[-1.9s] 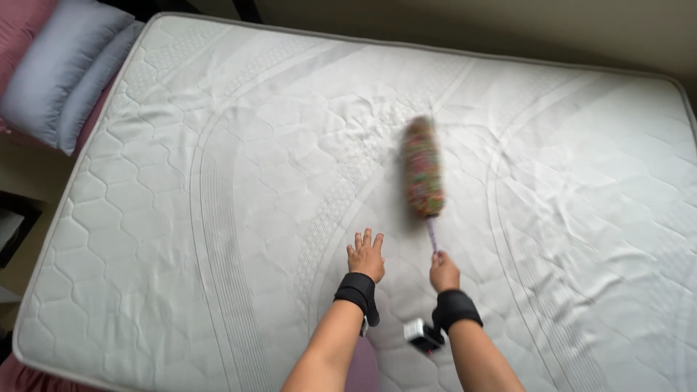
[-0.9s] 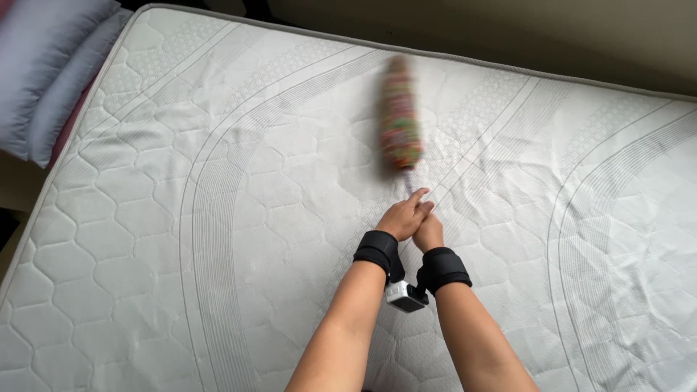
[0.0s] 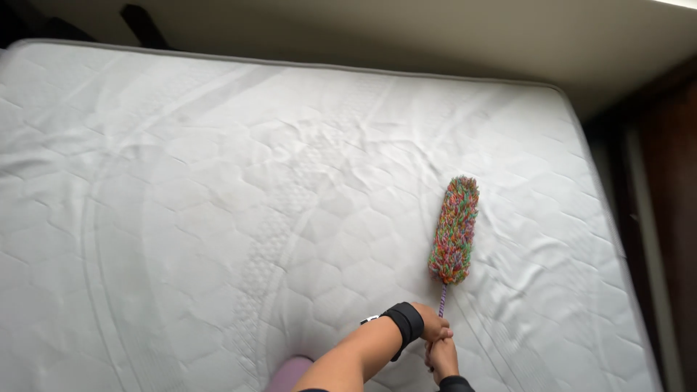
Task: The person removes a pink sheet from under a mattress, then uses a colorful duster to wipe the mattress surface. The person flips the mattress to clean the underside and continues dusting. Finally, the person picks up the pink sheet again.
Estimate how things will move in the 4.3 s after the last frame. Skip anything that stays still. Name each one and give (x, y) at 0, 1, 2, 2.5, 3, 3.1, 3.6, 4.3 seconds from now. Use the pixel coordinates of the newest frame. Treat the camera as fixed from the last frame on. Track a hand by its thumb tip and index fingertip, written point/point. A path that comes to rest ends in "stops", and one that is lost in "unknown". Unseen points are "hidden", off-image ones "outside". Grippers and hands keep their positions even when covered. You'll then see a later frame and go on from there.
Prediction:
multicolored fluffy duster: (453, 242) outside outside outside outside outside (245, 387) outside
left hand: (451, 333)/(446, 330) outside outside outside outside outside outside outside
right hand: (441, 329)/(431, 340) outside outside outside outside outside outside outside

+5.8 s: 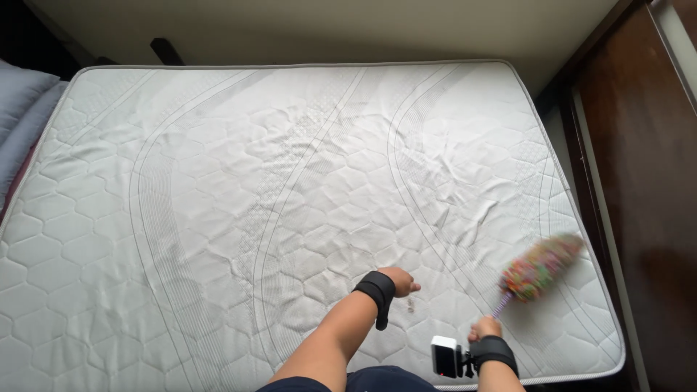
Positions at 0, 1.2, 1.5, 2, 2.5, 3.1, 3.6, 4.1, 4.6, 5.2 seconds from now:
multicolored fluffy duster: (534, 274) (378, 324) (353, 259) (349, 363) (359, 376) (363, 381) (370, 361) (349, 235) (402, 364) (461, 323)
left hand: (421, 289)/(409, 287) (305, 325)/(319, 316) (294, 311)/(301, 303) (282, 347)/(282, 343) (300, 344)/(298, 341) (303, 350)/(303, 346) (308, 342)/(307, 339) (304, 286)/(300, 285) (349, 338)/(351, 336) (395, 304)/(386, 305)
right hand: (484, 314)/(482, 316) (384, 302)/(391, 294) (380, 311)/(385, 287) (388, 335)/(397, 307) (407, 349)/(410, 323) (419, 360)/(428, 327) (414, 363)/(427, 329) (426, 367)/(437, 334) (435, 350)/(443, 323) (468, 314)/(475, 294)

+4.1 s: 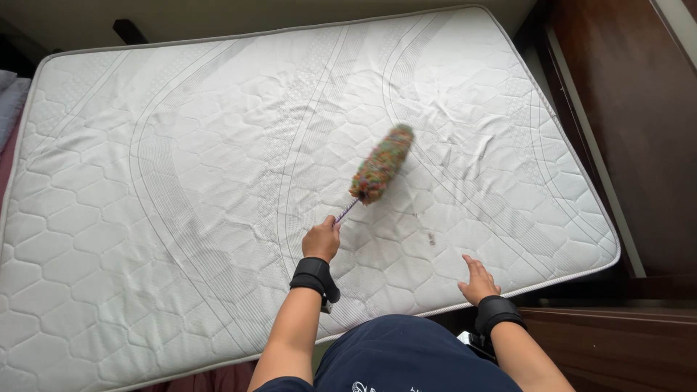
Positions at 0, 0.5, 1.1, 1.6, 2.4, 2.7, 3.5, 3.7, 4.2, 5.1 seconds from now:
multicolored fluffy duster: (377, 172) (444, 278) (489, 235) (485, 179) (542, 216) (515, 133) (462, 238) (443, 275) (340, 188) (350, 294)
left hand: (341, 226)/(336, 227) (392, 266)/(391, 264) (427, 230)/(418, 233) (429, 207)/(425, 205) (471, 206)/(470, 208) (472, 175)/(467, 175) (393, 244)/(394, 241) (376, 266)/(376, 263) (294, 243)/(294, 242) (288, 328)/(287, 318)
right hand: (459, 284)/(464, 255) (464, 270)/(466, 247) (489, 233)/(492, 215) (506, 222)/(507, 224) (499, 248)/(505, 255) (506, 252)/(505, 255) (474, 262)/(474, 262) (462, 278)/(465, 278) (456, 306)/(458, 313) (433, 356)/(437, 345)

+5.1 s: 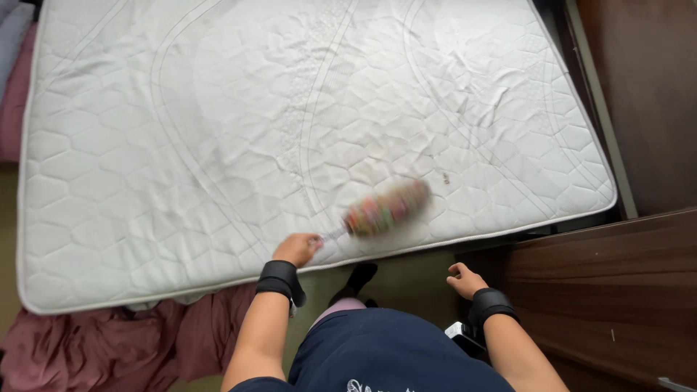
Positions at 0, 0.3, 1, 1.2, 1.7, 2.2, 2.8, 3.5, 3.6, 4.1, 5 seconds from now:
multicolored fluffy duster: (378, 212) (389, 237) (278, 281) (250, 208) (254, 247) (241, 293) (229, 262) (270, 219) (281, 218) (298, 207) (301, 214)
white quilted mattress: (307, 100) (307, 100) (307, 100) (307, 100) (307, 100) (307, 100) (307, 100) (307, 100) (307, 100) (312, 166) (305, 171)
left hand: (321, 239)/(319, 233) (313, 261)/(313, 252) (204, 273)/(207, 269) (181, 247)/(184, 243) (169, 269)/(174, 265) (157, 293)/(158, 288) (145, 298)/(145, 297) (215, 290)/(226, 275) (226, 289)/(231, 275) (237, 274)/(237, 277) (218, 270)/(215, 270)
right hand: (447, 278)/(450, 271) (426, 278)/(438, 258) (321, 266)/(341, 245) (315, 267)/(338, 244) (324, 285)/(343, 259) (320, 285)/(336, 260) (323, 282)/(329, 277) (339, 280)/(337, 261) (338, 279)/(335, 260) (333, 257)/(335, 258) (334, 257)/(334, 257)

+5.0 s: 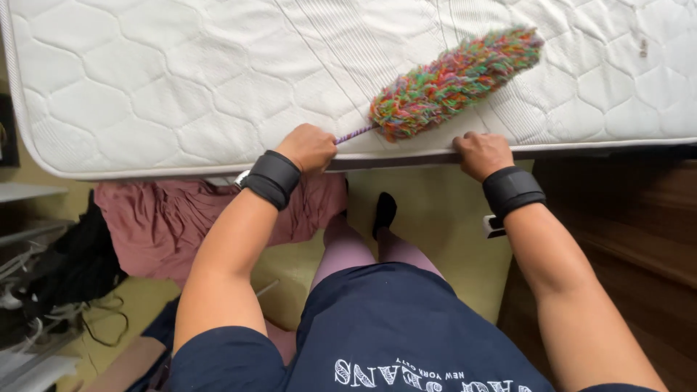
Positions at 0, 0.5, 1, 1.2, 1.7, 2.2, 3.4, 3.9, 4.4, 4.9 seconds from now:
multicolored fluffy duster: (440, 91) (464, 112) (498, 105) (508, 80) outside outside outside outside outside outside
white quilted mattress: (425, 22) outside outside outside outside outside outside outside outside outside
left hand: (325, 159)/(321, 157) (348, 180)/(344, 179) (383, 187)/(380, 185) (380, 165)/(376, 167) (347, 95)/(340, 102) (314, 56)/(308, 64) outside unknown
right hand: (469, 154)/(466, 153) (494, 162)/(490, 158) (527, 156)/(532, 148) (525, 168)/(538, 163) (551, 134)/(560, 115) (532, 117)/(541, 102) outside outside outside outside/(660, 27)

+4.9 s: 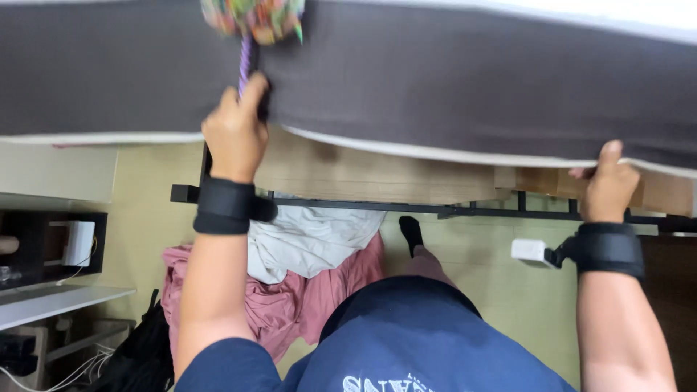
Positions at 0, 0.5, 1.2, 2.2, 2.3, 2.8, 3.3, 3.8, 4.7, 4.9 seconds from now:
multicolored fluffy duster: (252, 19) (268, 137) (401, 136) (138, 214) (137, 194) (491, 325) (428, 77) (574, 267) (674, 226) outside
white quilted mattress: (414, 65) (387, 121) (408, 109) (407, 51) stops
left hand: (249, 110)/(264, 80) (276, 211)/(279, 194) (351, 227)/(362, 216) (225, 263)/(212, 265) (230, 254)/(215, 251) (445, 269)/(447, 266) (379, 172)/(377, 168) (495, 222)/(490, 220) (575, 183)/(569, 181) (604, 144)/(594, 143)
right hand: (620, 146)/(587, 167) (535, 219)/(531, 238) (500, 239)/(495, 240) (497, 247)/(498, 242) (505, 250)/(506, 246) (529, 293)/(532, 289) (550, 301)/(574, 287) (615, 274)/(636, 261) (696, 260)/outside outside

